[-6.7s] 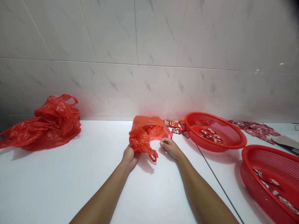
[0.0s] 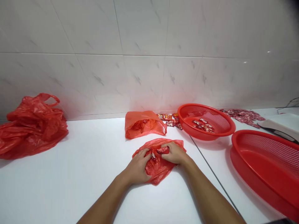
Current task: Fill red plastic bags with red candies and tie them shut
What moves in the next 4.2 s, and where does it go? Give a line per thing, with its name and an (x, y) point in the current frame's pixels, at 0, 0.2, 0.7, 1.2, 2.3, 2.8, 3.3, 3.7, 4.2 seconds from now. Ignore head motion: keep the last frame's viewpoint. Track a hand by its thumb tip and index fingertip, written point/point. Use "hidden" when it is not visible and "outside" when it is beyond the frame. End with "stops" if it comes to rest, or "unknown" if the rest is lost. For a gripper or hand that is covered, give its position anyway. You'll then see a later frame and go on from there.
small red plastic bag: (158, 162) (158, 159) (161, 155) (163, 155) (159, 148) (161, 145) (167, 142) (165, 149) (172, 143)
handful of red wrapped candies: (159, 152) (160, 149) (165, 156) (165, 156) (160, 149) (166, 146) hidden hidden hidden
right hand: (164, 156)/(166, 157) (160, 155)/(160, 151) (173, 135)/(166, 138) (177, 134)/(176, 134) (186, 127)/(189, 133) (187, 115)/(183, 120) unknown

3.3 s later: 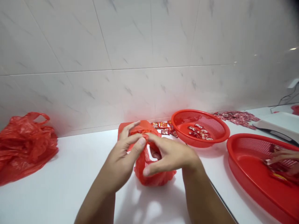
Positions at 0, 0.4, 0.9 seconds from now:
small red plastic bag: (153, 163) (152, 170) (159, 163)
left hand: (143, 138)/(149, 144) (144, 151)/(148, 144) (152, 159)/(151, 145)

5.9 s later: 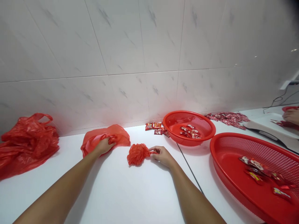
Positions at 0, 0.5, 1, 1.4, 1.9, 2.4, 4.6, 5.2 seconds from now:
small red plastic bag: (138, 154) (139, 154) (137, 155) (145, 155) (147, 154) (137, 161) (150, 169) (150, 168)
handful of red and yellow wrapped candies: (263, 174) (263, 174) (263, 174) (263, 174) (263, 174) (263, 174) (258, 165) (257, 170)
right hand: (151, 157)/(148, 152) (152, 157)/(149, 153) (150, 154)/(148, 154) (158, 145)/(153, 146) (164, 142)/(162, 139) (153, 154)/(149, 154) (238, 157)/(252, 157) unknown

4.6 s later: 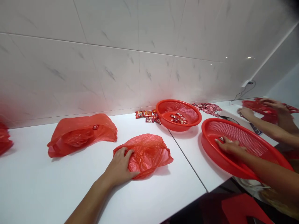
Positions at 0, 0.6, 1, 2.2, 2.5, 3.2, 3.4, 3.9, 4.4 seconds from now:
small red plastic bag: (145, 156) (144, 155) (144, 154) (144, 154) (145, 155) (146, 155) (146, 155) (143, 156) (140, 149)
handful of red and yellow wrapped candies: (227, 142) (227, 146) (227, 148) (218, 136) (216, 130) (210, 135) (215, 121) (141, 152) (142, 143)
left hand: (137, 171)/(134, 154) (137, 171)/(134, 153) (136, 168)/(134, 152) (136, 170)/(134, 153) (137, 170)/(134, 153) (136, 171)/(134, 153) (136, 172)/(135, 153) (138, 175)/(135, 153) (129, 155)/(127, 142)

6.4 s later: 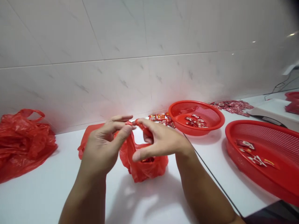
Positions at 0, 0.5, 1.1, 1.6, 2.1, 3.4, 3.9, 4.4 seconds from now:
small red plastic bag: (144, 159) (158, 166) (153, 165) (155, 167) (140, 179) hidden hidden hidden
small red plastic bag: (97, 144) (97, 144) (97, 144) (97, 144) (97, 144) (95, 150) (126, 158) (140, 155)
left hand: (130, 126)/(129, 131) (137, 141)/(136, 139) (139, 144)/(134, 141) (148, 156)/(139, 133) (127, 143)/(130, 155) unknown
right hand: (131, 158)/(132, 134) (131, 135)/(142, 150) (129, 135)/(145, 147) (136, 148)/(140, 154) (131, 146)/(127, 152) (102, 152)/(100, 148) (136, 141)/(138, 148) (155, 141)/(157, 139)

